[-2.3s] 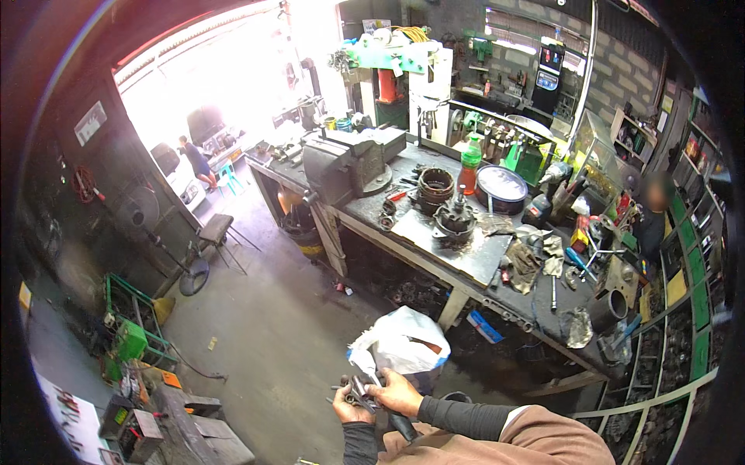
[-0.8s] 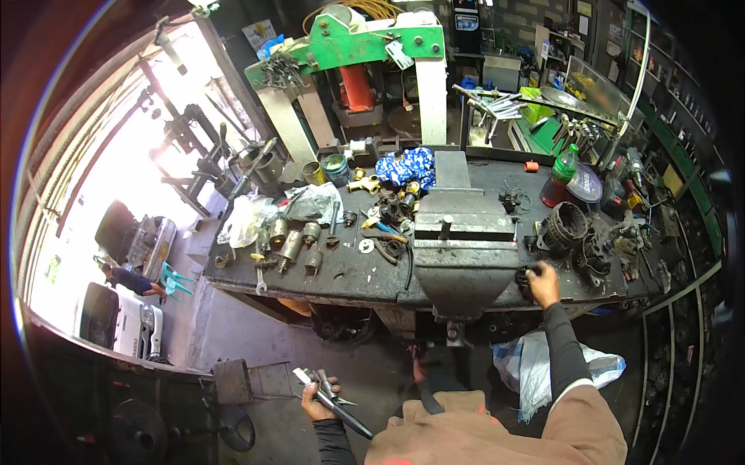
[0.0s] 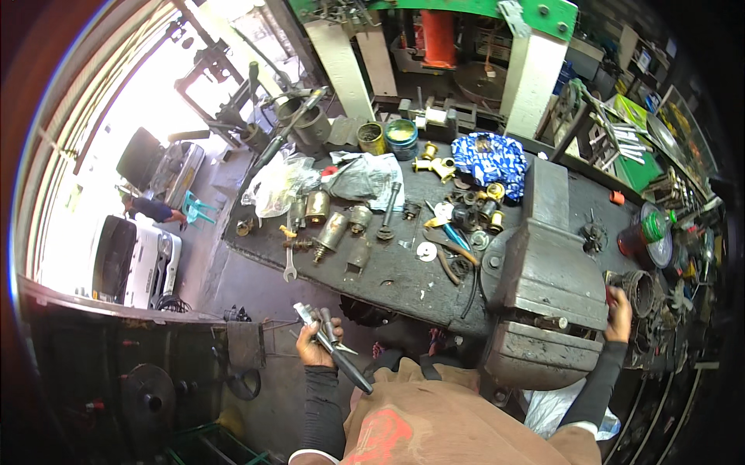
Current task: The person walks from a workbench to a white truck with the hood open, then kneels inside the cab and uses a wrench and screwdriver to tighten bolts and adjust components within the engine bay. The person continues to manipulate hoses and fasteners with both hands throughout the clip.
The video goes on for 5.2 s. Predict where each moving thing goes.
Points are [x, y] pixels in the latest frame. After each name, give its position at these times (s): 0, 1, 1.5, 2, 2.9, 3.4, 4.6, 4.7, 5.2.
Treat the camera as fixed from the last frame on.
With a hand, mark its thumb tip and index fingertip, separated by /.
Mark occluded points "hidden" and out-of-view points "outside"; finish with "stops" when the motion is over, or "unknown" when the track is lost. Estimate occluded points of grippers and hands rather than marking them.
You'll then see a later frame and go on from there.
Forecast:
black-handled ratchet with sockets and bits: [328, 344] [214, 323] [182, 282] [161, 258] [139, 260] [141, 269] [145, 318] [146, 322] [142, 339]
red-handled screwdriver: [610, 298] [218, 291] [171, 236] [195, 217] [193, 200] hidden hidden hidden hidden
left hand: [313, 326]/[315, 313] [206, 309]/[207, 301] [176, 272]/[179, 268] [155, 255]/[158, 252] [135, 262]/[136, 261] [138, 271]/[139, 272] [143, 320]/[143, 318] [144, 323]/[144, 322] [140, 339]/[141, 337]
right hand: [614, 289]/[609, 287] [239, 311]/[238, 295] [180, 242]/[187, 255] [203, 225]/[204, 222] [194, 195]/[198, 193] [189, 223]/[192, 223] [172, 292]/[174, 292] [173, 297]/[175, 296] [163, 320]/[165, 320]

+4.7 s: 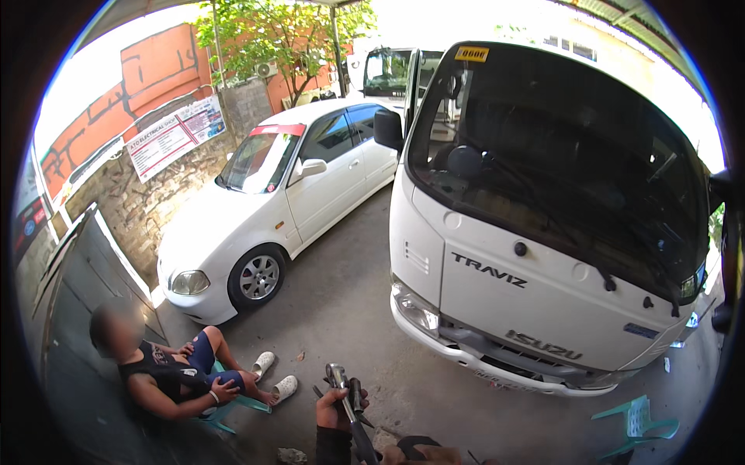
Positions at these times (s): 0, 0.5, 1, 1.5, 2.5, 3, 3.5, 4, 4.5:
black-handled ratchet with sockets and bits: [349, 410] [317, 257] [341, 198] [362, 164] [429, 139] [440, 155] [450, 170] [456, 209] [470, 265]
red-handled screwdriver: hidden hidden hidden [383, 214] [449, 127] [434, 147] [420, 168] [443, 191] [449, 234]
left hand: [342, 387]/[352, 379] [318, 247]/[324, 246] [343, 192]/[348, 195] [366, 161]/[369, 164] [430, 141]/[434, 145] [442, 155]/[442, 161] [452, 171]/[450, 177] [461, 207]/[460, 211] [468, 264]/[476, 265]
right hand: outside [394, 341]/[397, 344] [382, 273]/[385, 278] [379, 215]/[381, 219] [443, 128]/[448, 129] [433, 148]/[434, 150] [420, 166]/[420, 170] [442, 187]/[442, 194] [446, 227]/[445, 230]

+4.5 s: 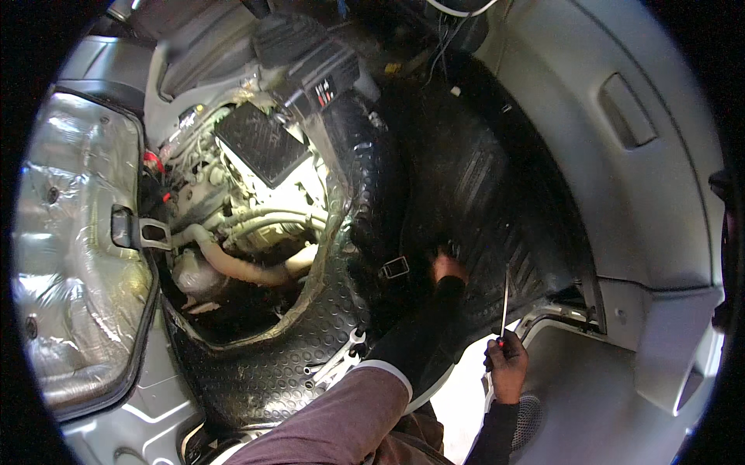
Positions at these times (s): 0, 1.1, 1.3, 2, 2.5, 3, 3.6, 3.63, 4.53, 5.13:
black-handled ratchet with sockets and bits: [449, 256] [473, 268] [473, 268] [473, 268] hidden hidden hidden hidden hidden hidden
red-handled screwdriver: [504, 316] [473, 291] [506, 294] [419, 240] [196, 213] [194, 222] [195, 219] [196, 218] [183, 208] [186, 207]
bunch of silver combination wrenches: [338, 359] [354, 338] [408, 291] [441, 288] stops
left hand: [457, 258]/[438, 248] [343, 358]/[336, 344] [409, 311]/[400, 307] [307, 273]/[310, 266] [221, 242]/[217, 225] [221, 238]/[220, 229] [221, 236]/[220, 230] stops
right hand: [491, 342]/[496, 336] [459, 307]/[465, 301] [490, 313]/[497, 307] [454, 270]/[464, 248] [197, 211]/[196, 200] [184, 212]/[185, 197] [182, 210]/[190, 194] [181, 209]/[190, 194] [160, 194]/[175, 201] [177, 176]/[185, 197]

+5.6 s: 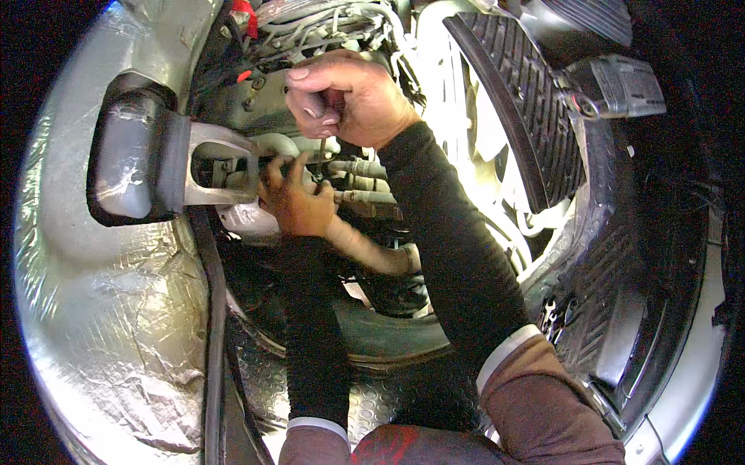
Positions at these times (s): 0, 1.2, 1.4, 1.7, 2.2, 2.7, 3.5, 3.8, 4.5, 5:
red-handled screwdriver: [325, 134] [310, 144] [308, 137] [311, 142] [325, 141] [338, 143] [314, 128] [317, 136] [295, 148] [291, 160]
left hand: [322, 183]/[313, 162] [332, 180]/[323, 169] [326, 182]/[315, 173] [331, 182]/[320, 173] [325, 185]/[317, 177] [315, 169]/[282, 172] [305, 174]/[299, 168] [301, 171]/[303, 168] [303, 161]/[304, 160] [313, 165]/[306, 159]
right hand: [304, 67]/[310, 105] [290, 61]/[300, 96] [302, 51]/[304, 88] [303, 64]/[308, 110] [332, 68]/[323, 95] [360, 69]/[350, 93] [291, 63]/[287, 79] [277, 67]/[294, 97] [270, 64]/[279, 104] [250, 97]/[289, 119]

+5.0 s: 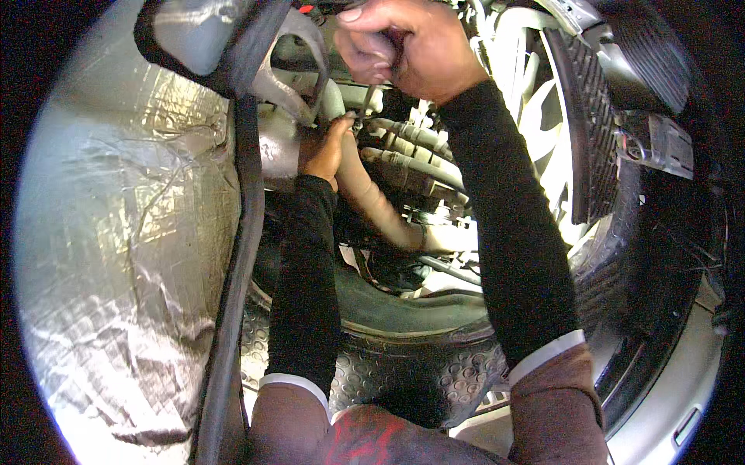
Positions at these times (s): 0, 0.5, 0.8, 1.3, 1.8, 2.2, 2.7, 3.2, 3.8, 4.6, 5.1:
red-handled screwdriver: [370, 93] [520, 256] [524, 272] [513, 248] [515, 251] [498, 243] [492, 239] [510, 256] [501, 245] [495, 244] [484, 239]
left hand: [350, 117]/[340, 110] [350, 118]/[337, 120] [379, 192]/[357, 177] [442, 229]/[442, 220] [443, 224]/[446, 219] [449, 232]/[445, 227] [452, 227]/[452, 222] [449, 225]/[449, 222] [449, 222]/[451, 216] [443, 219]/[448, 212] [446, 218]/[447, 207]
right hand: [351, 13]/[383, 52] [487, 261]/[491, 233] [506, 280]/[520, 260] [509, 245]/[520, 240] [511, 249]/[518, 244] [510, 257]/[514, 245] [517, 269]/[518, 267] [509, 269]/[514, 247] [522, 270]/[516, 252] [513, 271]/[512, 263] [502, 270]/[508, 262]

